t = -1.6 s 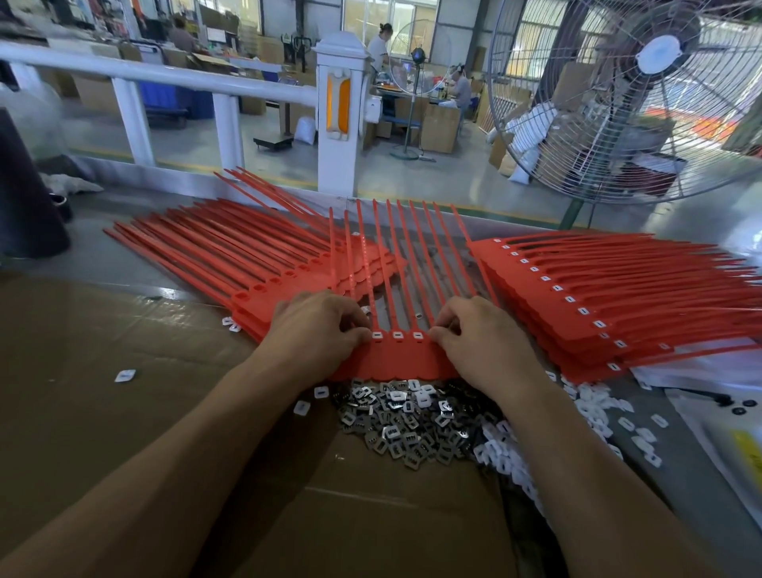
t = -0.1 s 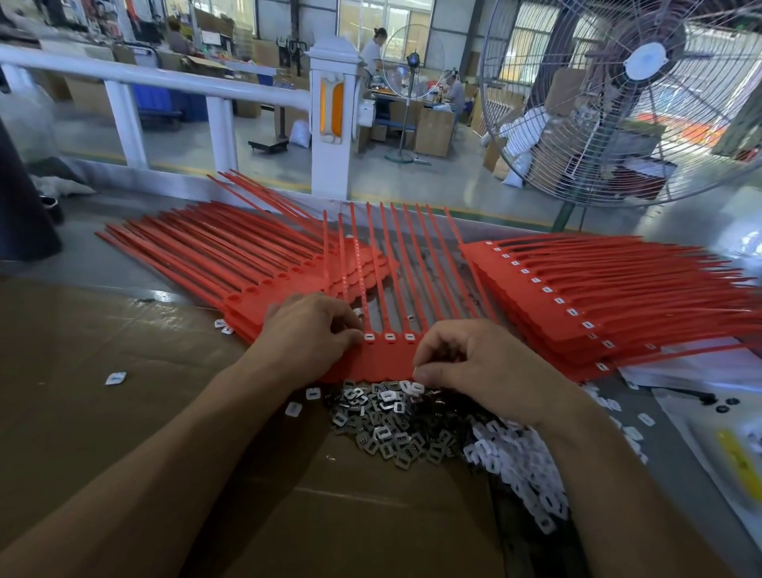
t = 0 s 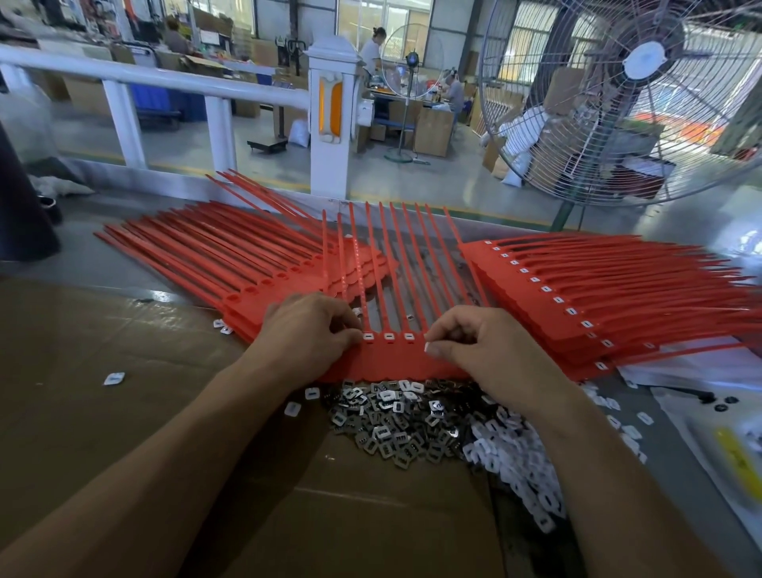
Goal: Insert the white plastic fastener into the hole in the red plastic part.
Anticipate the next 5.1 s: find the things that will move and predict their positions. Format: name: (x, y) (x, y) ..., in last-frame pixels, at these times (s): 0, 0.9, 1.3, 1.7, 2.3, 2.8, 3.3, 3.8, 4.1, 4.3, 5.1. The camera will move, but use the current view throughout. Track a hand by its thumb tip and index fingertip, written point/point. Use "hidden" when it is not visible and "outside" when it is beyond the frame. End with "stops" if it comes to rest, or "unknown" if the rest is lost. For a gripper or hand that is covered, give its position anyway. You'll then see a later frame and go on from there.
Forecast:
red plastic seal strip: (386, 354) (389, 353) (389, 353) (391, 353) (388, 354) (390, 353) (401, 356) (400, 355) (401, 356) (401, 356) (385, 356)
white plastic fastener: (427, 347) (447, 335) stops
white plastic fastener: hidden hidden hidden hidden (409, 389) (452, 324) (464, 332) (463, 336) (463, 338) (462, 339) hidden
right hand: (426, 348)/(429, 346) (449, 326)/(443, 325) (462, 340)/(441, 332) (468, 341)/(439, 333) (408, 388)/(412, 381) (453, 318)/(449, 324) (464, 325)/(460, 323) (461, 330)/(456, 328) (473, 330)/(466, 317) (479, 336)/(460, 329) (407, 381)/(406, 378)

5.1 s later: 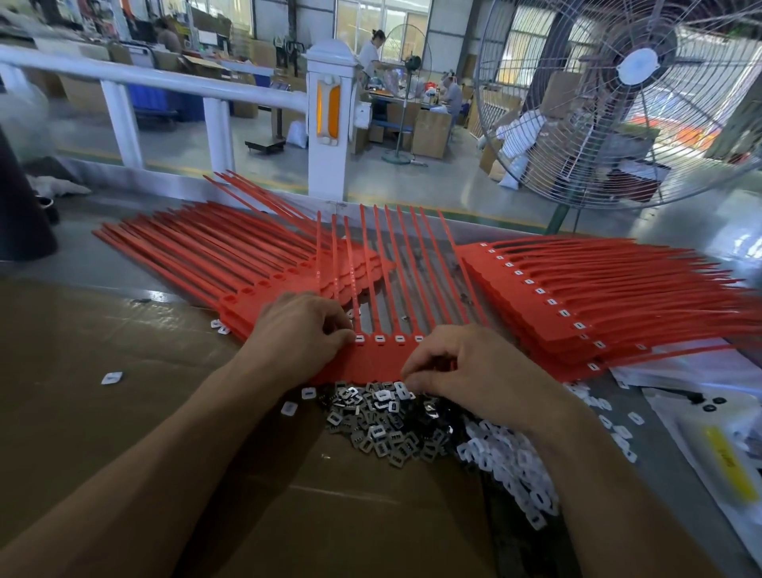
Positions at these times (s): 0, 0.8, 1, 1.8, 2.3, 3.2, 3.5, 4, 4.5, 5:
red plastic seal strip: (381, 356) (381, 356) (382, 356) (399, 355) (399, 355) (398, 355) (389, 355) (386, 354) (397, 357) (398, 357)
white plastic fastener: hidden hidden (402, 385) (478, 331) (474, 334) hidden hidden hidden (478, 320) (478, 320)
right hand: (402, 381)/(401, 378) (395, 399)/(401, 386) (394, 399)/(402, 384) (474, 333)/(472, 326) (473, 336)/(467, 326) (492, 343)/(477, 346) (407, 370)/(407, 369) (394, 370)/(399, 374) (498, 323)/(490, 340) (493, 326)/(490, 340)

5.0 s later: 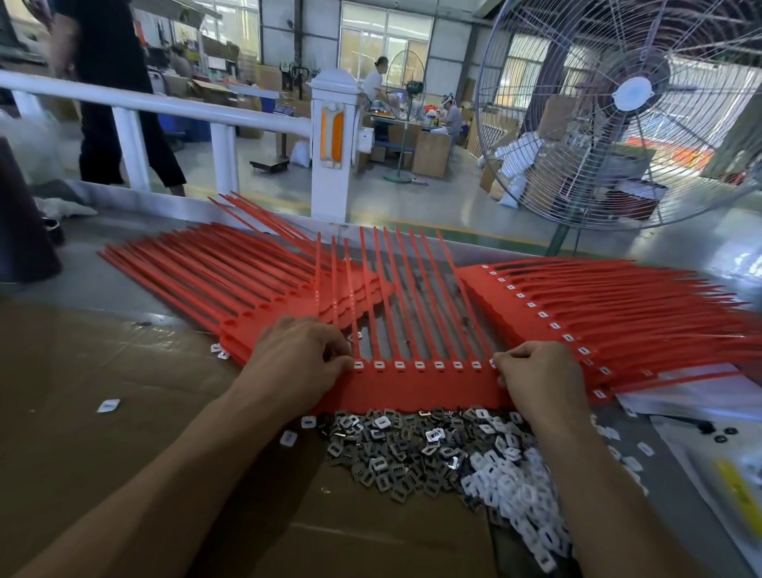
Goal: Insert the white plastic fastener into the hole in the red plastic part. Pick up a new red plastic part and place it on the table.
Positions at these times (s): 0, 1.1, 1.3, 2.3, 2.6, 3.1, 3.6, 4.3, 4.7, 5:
red plastic seal strip: (399, 383) (404, 379) (402, 377) (409, 368) (415, 364) (452, 321) (528, 306) (546, 315) stops
red plastic seal strip: (304, 303) (304, 303) (304, 303) (304, 303) (304, 303) (304, 303) (317, 290) (309, 298) (317, 196) (398, 278)
white plastic fastener: (493, 362) (495, 365) (495, 361) (503, 330) (503, 330) (503, 330) hidden hidden hidden hidden
left hand: (355, 356)/(351, 349) (362, 357)/(357, 349) (359, 355)/(356, 353) (379, 372)/(353, 340) (382, 381)/(360, 346) (374, 340)/(375, 292) (346, 325)/(325, 301) (299, 309)/(280, 327) (309, 256)/(304, 237) (394, 324)/(402, 298)
right hand: (495, 352)/(493, 366) (509, 365)/(495, 364) (500, 358)/(501, 375) (488, 333)/(480, 346) (494, 327)/(483, 326) (527, 314)/(514, 318) (534, 344)/(542, 330) (478, 326)/(462, 334) (470, 324)/(455, 331) (450, 311)/(443, 303)

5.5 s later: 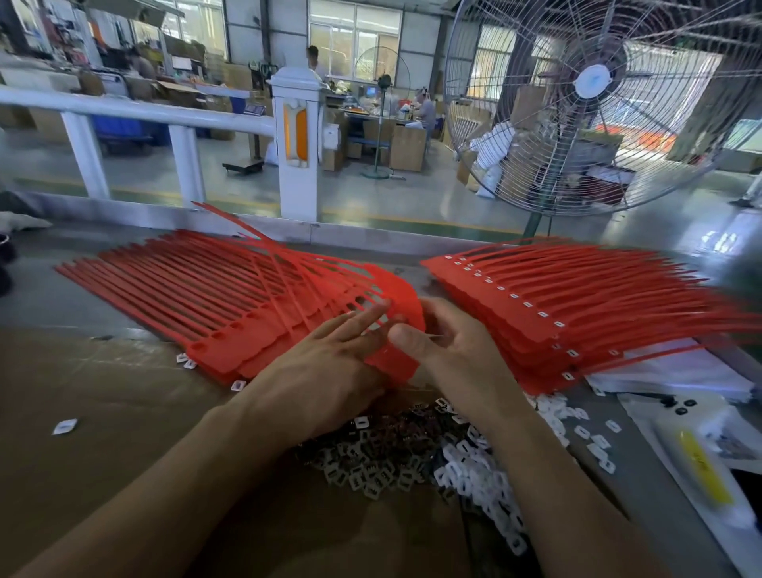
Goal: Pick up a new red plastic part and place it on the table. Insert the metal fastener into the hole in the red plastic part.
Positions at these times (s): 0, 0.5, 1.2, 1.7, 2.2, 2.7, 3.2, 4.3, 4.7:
red plastic seal strip: (400, 312) (401, 326) (408, 326) (389, 344) (387, 370) (361, 378) (360, 378) (361, 387) (361, 387)
left hand: (388, 389)/(397, 385) (382, 393)/(368, 306) (393, 387)/(390, 299) (347, 379)/(370, 310) (342, 375)/(360, 336) (341, 381)/(362, 344) (344, 385)/(365, 347) (369, 345)/(365, 346) (373, 349)/(371, 340)
right hand: (391, 323)/(392, 299) (460, 298)/(452, 293) (485, 309)/(495, 296) (474, 317)/(467, 332) (472, 358)/(482, 374) (371, 417)/(366, 403) (368, 403)/(364, 405) (374, 338)/(363, 352) (374, 337)/(364, 354)

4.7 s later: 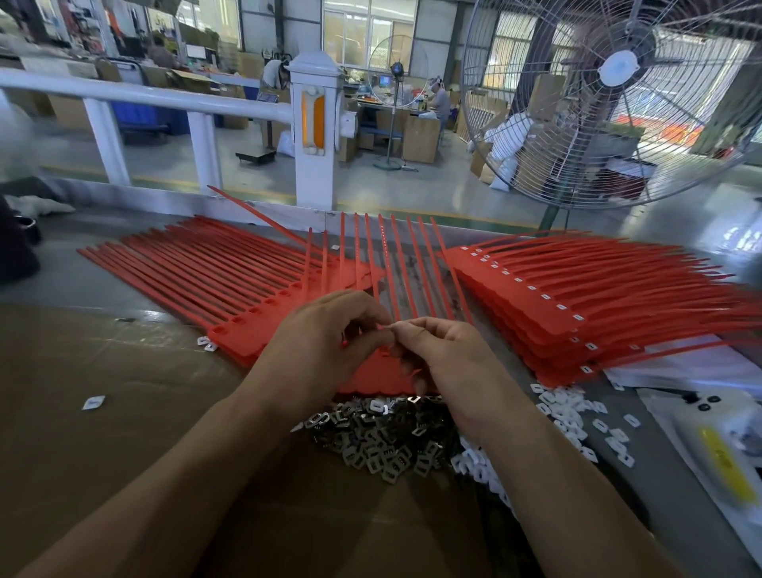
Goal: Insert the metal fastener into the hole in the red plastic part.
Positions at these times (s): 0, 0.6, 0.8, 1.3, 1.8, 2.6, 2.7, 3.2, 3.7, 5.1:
small metal fastener: (385, 327) (318, 338) hidden hidden hidden hidden hidden hidden hidden hidden
small metal fastener: hidden hidden hidden hidden (398, 401) (384, 339) (386, 340) (346, 325) (328, 341) hidden
left hand: (393, 335)/(390, 326) (315, 337)/(314, 337) (300, 330)/(300, 330) (303, 346)/(305, 343) (297, 336)/(300, 338) (383, 349)/(388, 338) (387, 352)/(392, 341) (347, 332)/(345, 324) (328, 337)/(327, 329) (326, 326)/(328, 325)
right hand: (393, 324)/(383, 340) (404, 383)/(409, 386) (407, 396)/(412, 390) (407, 393)/(414, 395) (398, 396)/(401, 397) (388, 337)/(385, 326) (387, 337)/(390, 320) (398, 325)/(395, 329) (393, 342)/(393, 351) (386, 401)/(392, 399)

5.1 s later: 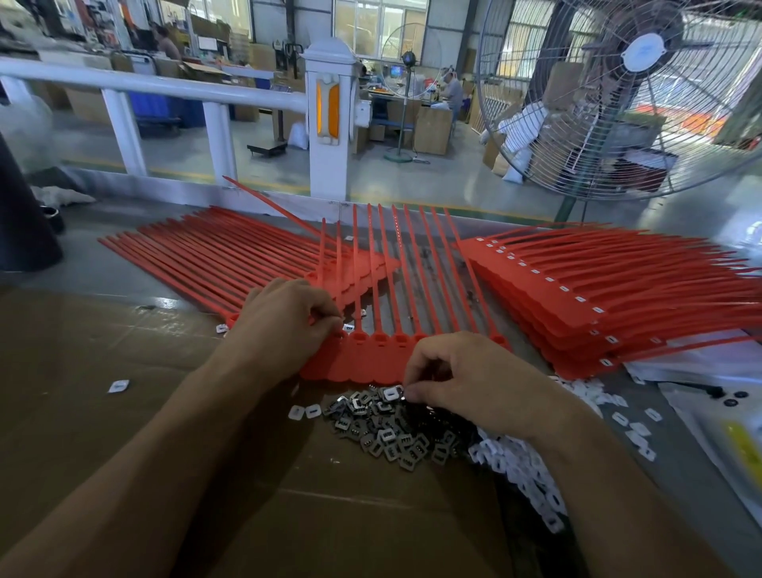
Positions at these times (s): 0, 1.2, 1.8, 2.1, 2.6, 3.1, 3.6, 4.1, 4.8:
red plastic seal strip: (389, 356) (362, 363) (364, 364) (370, 364) (343, 363) (337, 363) (370, 359) (380, 359) (380, 359)
small metal fastener: (402, 396) (355, 330) (357, 334) hidden hidden hidden hidden hidden hidden
small metal fastener: hidden hidden hidden hidden hidden hidden (383, 343) (386, 317) (382, 320)
left hand: (343, 316)/(344, 315) (338, 335)/(354, 317) (340, 335)/(355, 318) (342, 336)/(356, 319) (341, 334)/(356, 316) (340, 335)/(353, 317) (340, 335)/(353, 316) (368, 315)/(376, 302) (381, 318)/(373, 322)
right hand: (403, 391)/(410, 389) (358, 327)/(356, 334) (358, 327)/(357, 327) (379, 325)/(361, 326) (344, 408)/(341, 393) (345, 386)/(346, 389) (382, 340)/(387, 347) (392, 312)/(385, 328) (385, 313)/(379, 322)

